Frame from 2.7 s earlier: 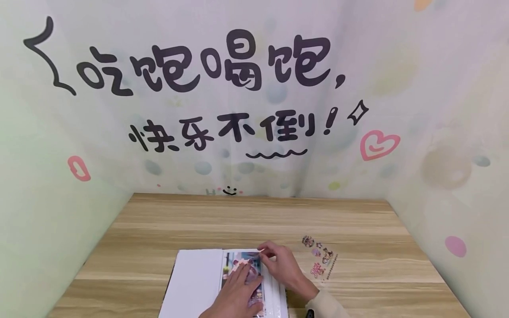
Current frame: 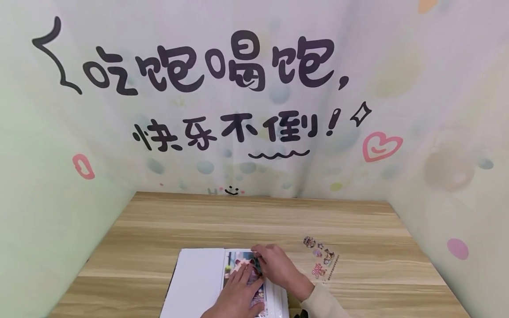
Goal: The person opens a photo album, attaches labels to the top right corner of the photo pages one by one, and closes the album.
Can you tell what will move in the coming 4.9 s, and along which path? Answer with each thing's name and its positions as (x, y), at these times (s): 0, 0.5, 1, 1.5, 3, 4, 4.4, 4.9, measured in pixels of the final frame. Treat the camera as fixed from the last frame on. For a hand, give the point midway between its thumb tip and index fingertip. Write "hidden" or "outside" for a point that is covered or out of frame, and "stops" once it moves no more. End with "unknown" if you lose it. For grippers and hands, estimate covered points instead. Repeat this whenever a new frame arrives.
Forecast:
small bluish sticker: (256, 255) (257, 255) (258, 256) (257, 254) (266, 242) (260, 251) (259, 254) (259, 256)
right hand: (253, 254) (254, 252) (257, 254) (257, 252) (268, 237) (261, 249) (259, 251) (257, 256)

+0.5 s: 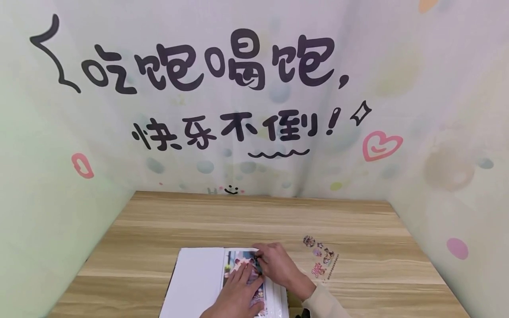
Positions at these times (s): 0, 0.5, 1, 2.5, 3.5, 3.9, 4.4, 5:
small bluish sticker: (257, 254) (257, 255) (257, 254) (266, 241) (260, 250) (259, 253) (258, 255) (257, 257)
right hand: (254, 251) (256, 253) (257, 251) (268, 237) (260, 248) (259, 250) (256, 256) (257, 260)

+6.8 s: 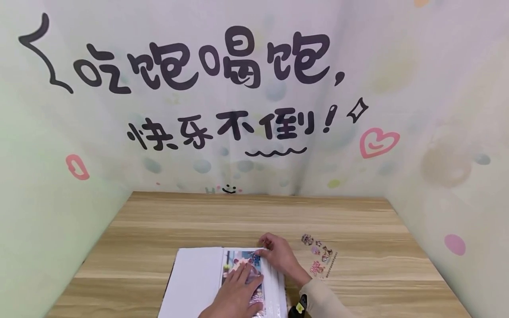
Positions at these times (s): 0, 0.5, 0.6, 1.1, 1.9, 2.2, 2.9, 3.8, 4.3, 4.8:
left hand: (263, 291) (263, 290) (263, 290) (266, 295) (254, 281) (216, 268) (177, 258) (176, 267) (176, 268) unknown
right hand: (256, 248) (265, 245) (266, 247) (263, 263) (263, 265) (263, 265) (263, 265) (284, 251) (319, 244) (324, 249)

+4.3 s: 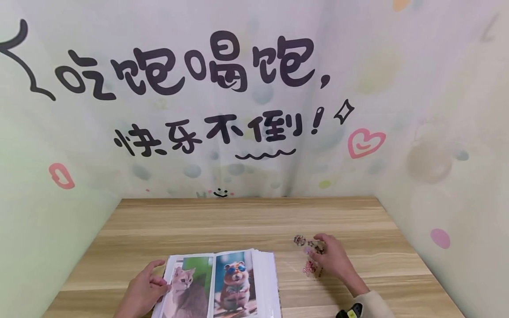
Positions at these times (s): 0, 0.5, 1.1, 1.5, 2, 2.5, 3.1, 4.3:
clear sticker sheet: (312, 255) (312, 256) (312, 256) (312, 256) (313, 255) (311, 256) (307, 253) (269, 257)
right hand: (311, 245) (315, 249) (316, 250) (317, 249) (317, 248) (315, 248) (313, 235) (279, 241)

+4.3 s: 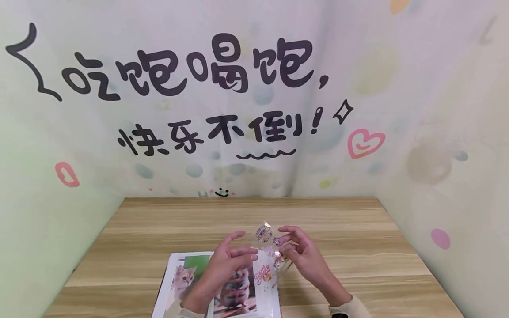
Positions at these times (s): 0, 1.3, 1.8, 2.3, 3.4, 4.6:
clear sticker sheet: (268, 254) (263, 264) (265, 266) (265, 267) (267, 266) (268, 263)
left hand: (249, 242) (254, 244) stops
right hand: (279, 240) (262, 255) (261, 255) (263, 255) (270, 249) (279, 248)

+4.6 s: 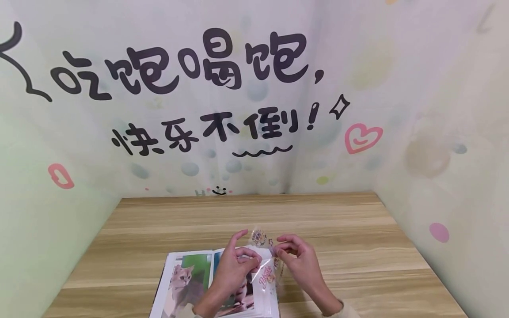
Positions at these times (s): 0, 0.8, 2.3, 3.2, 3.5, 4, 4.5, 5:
clear sticker sheet: (265, 261) (262, 254) (270, 266) (296, 279) (298, 281) stops
small pale purple sticker: (274, 252) (274, 251) (281, 249) (285, 245) (286, 245) (282, 243) (270, 243) (254, 241)
left hand: (254, 243) (251, 242) (262, 250) (282, 267) (284, 266) (275, 258) (253, 257) (234, 264)
right hand: (276, 246) (275, 245) (285, 244) (290, 241) (290, 241) (286, 239) (273, 239) (257, 238)

